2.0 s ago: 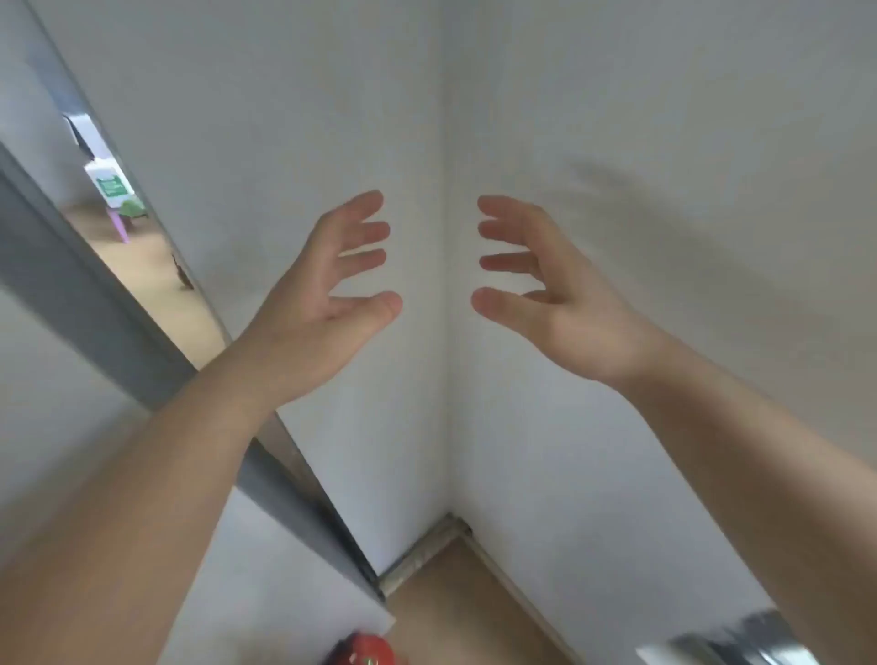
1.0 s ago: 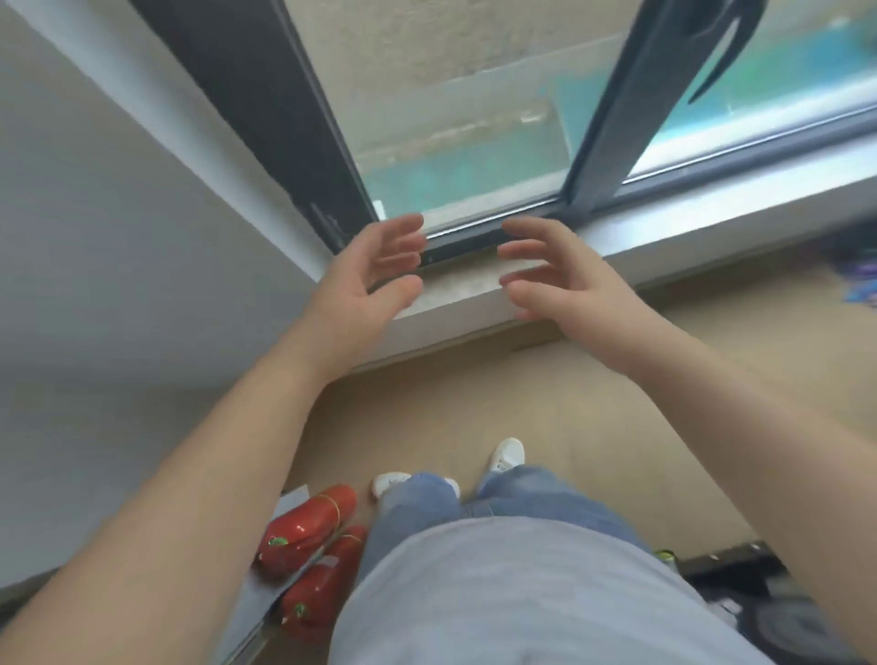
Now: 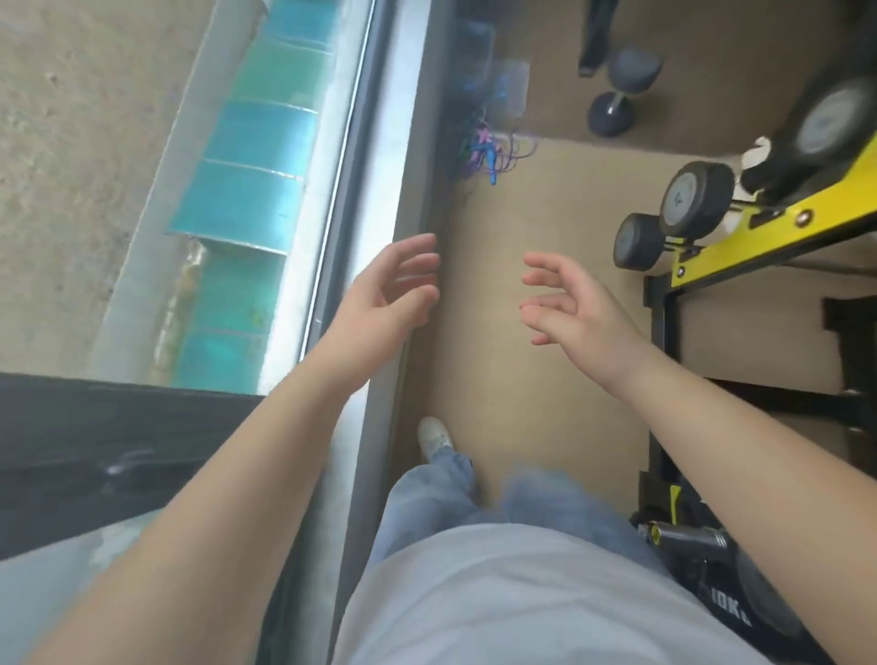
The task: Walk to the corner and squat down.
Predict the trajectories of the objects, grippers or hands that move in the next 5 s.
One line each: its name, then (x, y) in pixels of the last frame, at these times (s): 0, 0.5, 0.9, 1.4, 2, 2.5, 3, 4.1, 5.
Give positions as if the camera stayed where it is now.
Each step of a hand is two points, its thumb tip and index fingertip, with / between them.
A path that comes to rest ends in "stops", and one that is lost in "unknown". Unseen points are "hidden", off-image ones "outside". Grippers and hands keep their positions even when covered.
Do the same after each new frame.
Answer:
left hand: (426, 290)/(434, 240) (476, 132)/(490, 113) outside outside outside outside outside outside (517, 41)/(510, 42)
right hand: (523, 307)/(522, 256) (551, 171)/(556, 137) (592, 39)/(598, 21) outside outside outside outside outside (517, 31)/(506, 40)

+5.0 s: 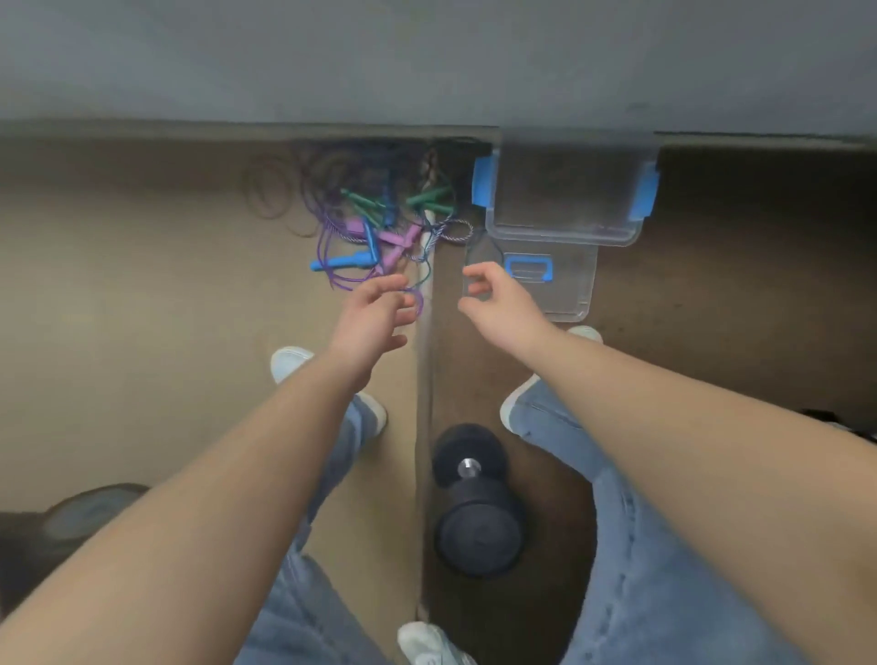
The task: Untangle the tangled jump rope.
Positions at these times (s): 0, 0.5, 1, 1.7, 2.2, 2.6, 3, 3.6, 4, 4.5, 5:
tan jump rope with dark blue handles: (373, 236) (373, 236) (364, 228) (354, 234) (407, 254) (442, 254) (454, 226) (426, 269) (429, 266) (454, 270) (437, 283)
left hand: (400, 301)/(410, 281) (400, 259)/(393, 245) (378, 250)/(374, 236) (354, 249)/(347, 242) (393, 285)/(397, 278) (381, 276)/(380, 261) (387, 242)/(386, 200) (378, 218)/(377, 221) (377, 246)/(390, 254) (445, 272)/(463, 269) (398, 284)/(407, 290)
right hand: (464, 295)/(464, 269) (409, 253)/(400, 236) (414, 253)/(413, 251) (414, 256)/(410, 246) (398, 269)/(397, 262) (448, 278)/(449, 240) (456, 246)/(454, 214) (438, 286)/(455, 296) (490, 303)/(488, 302) (457, 255)/(458, 286) (441, 317)/(443, 279)

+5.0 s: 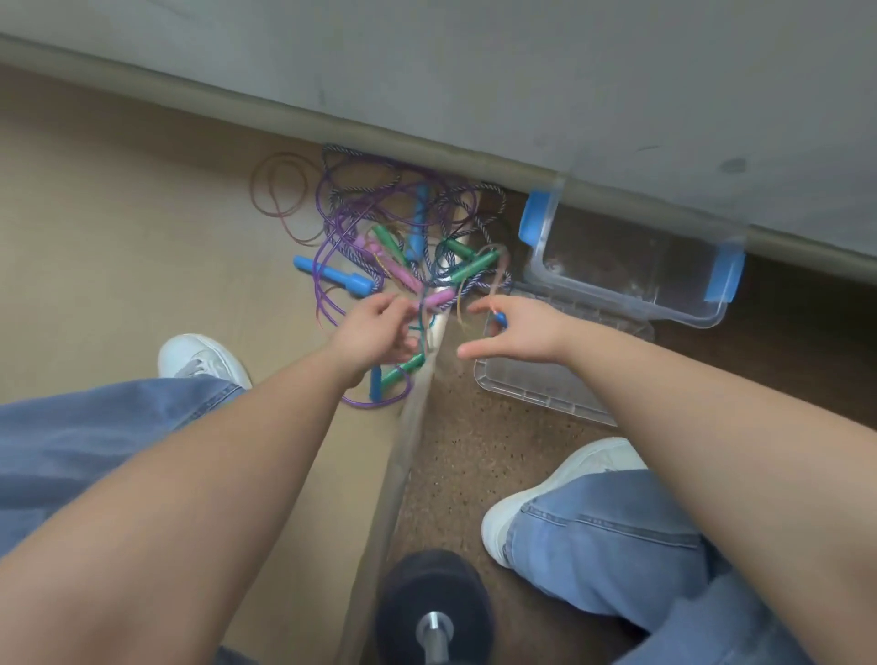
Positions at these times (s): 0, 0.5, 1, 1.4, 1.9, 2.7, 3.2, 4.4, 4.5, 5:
tan jump rope with dark blue handles: (459, 315) (486, 305) (508, 278) (524, 285) (531, 278) (566, 210) (594, 216) (575, 244) (574, 250) (578, 277)
teal jump rope with green handles: (452, 285) (452, 285) (452, 285) (452, 285) (458, 297) (471, 279) (464, 275) (452, 274) stops
left hand: (407, 299)/(417, 312) (460, 275)/(469, 285) (421, 263)/(430, 257) (434, 282)/(442, 299) (415, 256)/(430, 255) (491, 226)/(501, 253) (476, 257)/(499, 257) (491, 273)/(496, 215) (493, 282)/(495, 217) (507, 259)/(490, 237)
right hand: (457, 353)/(467, 313) (472, 281)/(470, 291) (540, 269)/(540, 276) (553, 264)/(557, 268) (525, 278)/(527, 274) (581, 179)/(572, 179) (644, 164)/(635, 170) (616, 189)/(561, 202) (628, 192)/(579, 204) (615, 188)/(562, 224)

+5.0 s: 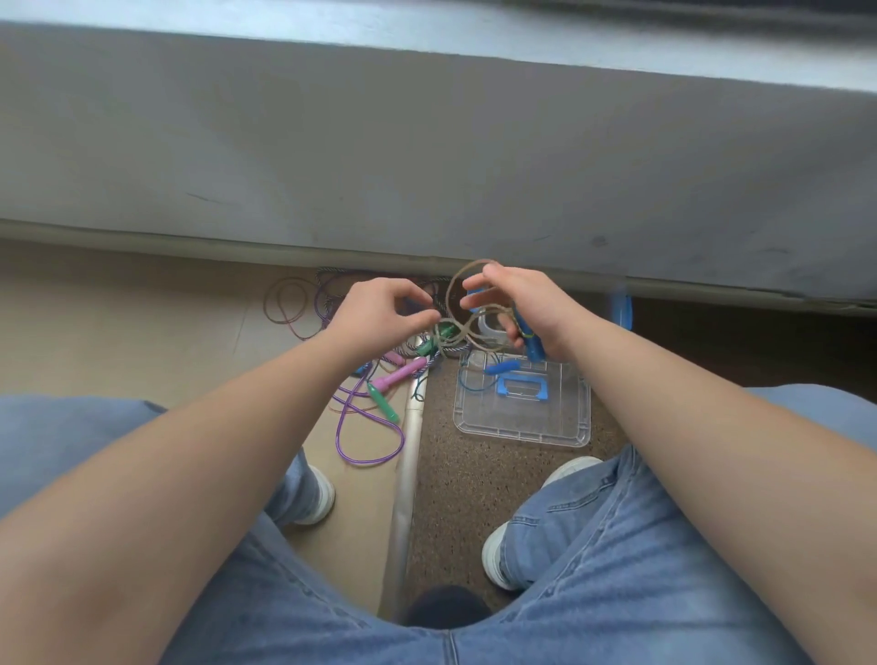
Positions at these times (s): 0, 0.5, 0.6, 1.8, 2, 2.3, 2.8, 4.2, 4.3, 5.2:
tan jump rope with dark blue handles: (482, 315) (469, 327) (466, 332) (488, 316) (482, 322) (471, 331) (473, 322) (476, 342) (473, 339) (482, 330)
teal jump rope with green handles: (422, 346) (425, 334) (425, 334) (430, 333) (427, 327) (424, 345) (428, 336) (419, 344) (430, 344) (429, 361)
left hand: (440, 311)/(430, 302) (420, 311)/(410, 304) (422, 308)/(411, 304) (419, 313)/(433, 293) (397, 323)/(427, 315) (419, 317)/(420, 336) (422, 283)/(433, 290) (402, 315)/(387, 287) (444, 317)/(451, 305) (430, 318)/(420, 284)
right hand: (487, 265)/(468, 288) (475, 318)/(479, 331) (460, 316)/(467, 331) (494, 294)/(481, 293) (493, 298)/(489, 306) (482, 305)/(472, 312) (454, 319)/(462, 332) (459, 332)/(460, 344) (455, 332)/(454, 342) (477, 335)/(485, 348)

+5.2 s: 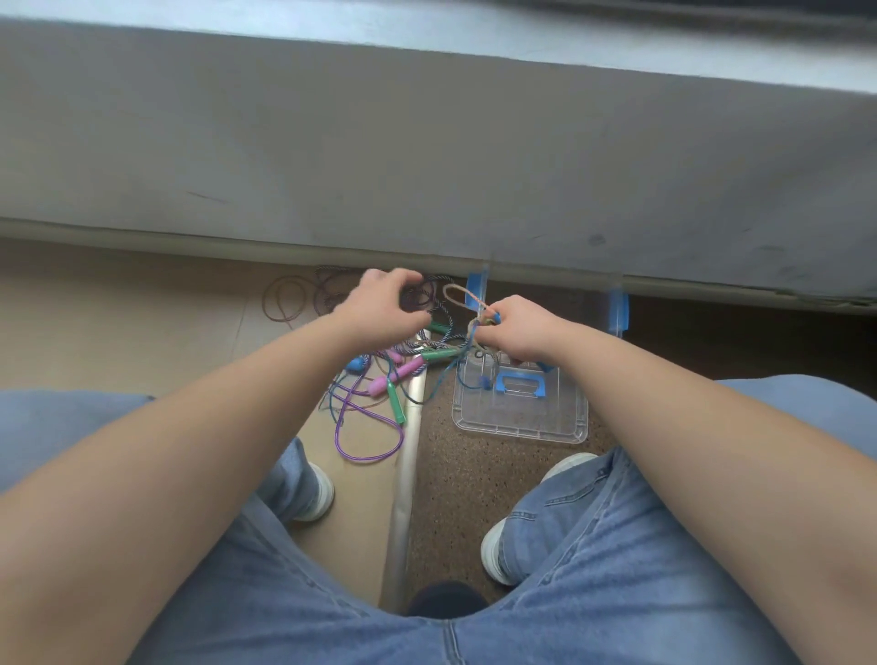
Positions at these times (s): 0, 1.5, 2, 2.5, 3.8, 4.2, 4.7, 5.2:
tan jump rope with dark blue handles: (481, 326) (478, 331) (500, 341) (490, 324) (501, 350) (483, 333) (500, 343) (477, 327)
teal jump rope with green handles: (429, 357) (431, 370) (424, 328) (428, 361) (423, 350) (428, 370) (426, 355) (430, 372)
left hand: (430, 314)/(420, 281) (438, 302)/(446, 290) (348, 251)/(352, 237) (437, 265)/(438, 293) (372, 289)/(380, 263) (447, 298)/(449, 313) (366, 278)/(379, 278) (449, 304)/(447, 312)
right hand: (476, 331)/(484, 344) (453, 320)/(456, 328) (500, 327)/(491, 334) (489, 311)/(474, 313) (483, 334)/(478, 349) (457, 317)/(470, 326) (488, 324)/(482, 339) (458, 317)/(468, 326)

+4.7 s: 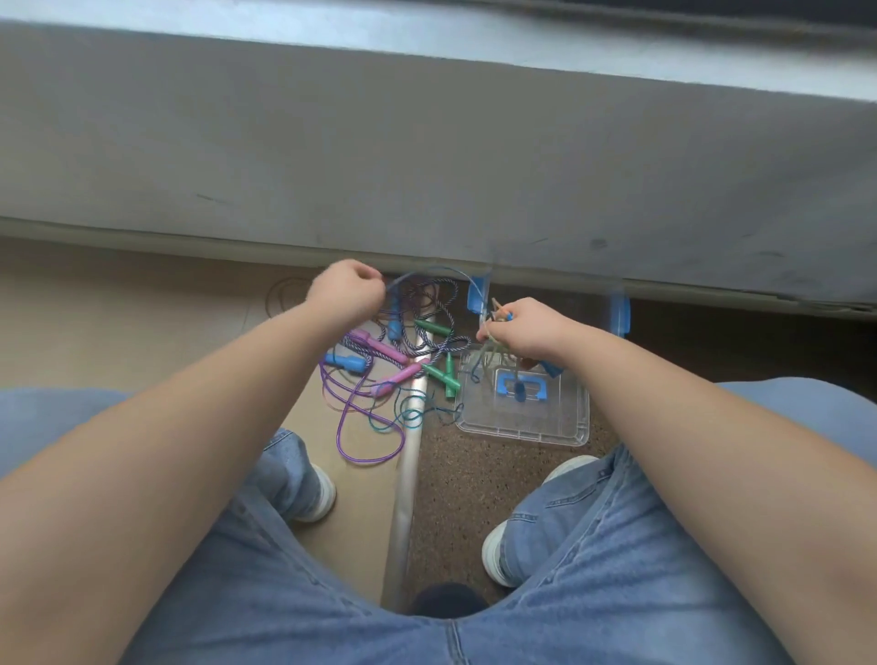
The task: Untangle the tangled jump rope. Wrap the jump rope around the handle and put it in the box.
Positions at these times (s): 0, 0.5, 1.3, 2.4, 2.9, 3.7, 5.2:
tan jump rope with dark blue handles: (503, 346) (480, 329) (497, 323) (489, 302) (482, 269) (475, 299) (464, 279)
teal jump rope with green handles: (429, 357) (433, 374) (431, 344) (431, 390) stops
left hand: (371, 280)/(383, 280) (452, 306)/(451, 314) (396, 263)/(403, 272) (472, 297)/(479, 334) (438, 254)/(443, 277) (409, 246)/(432, 242) (431, 264)/(450, 264)
right hand: (491, 327)/(485, 341) (462, 319)/(472, 328) (458, 311)/(448, 300) (474, 264)/(478, 273) (478, 264)/(486, 270) (496, 276)/(480, 270) (449, 271)/(433, 278)

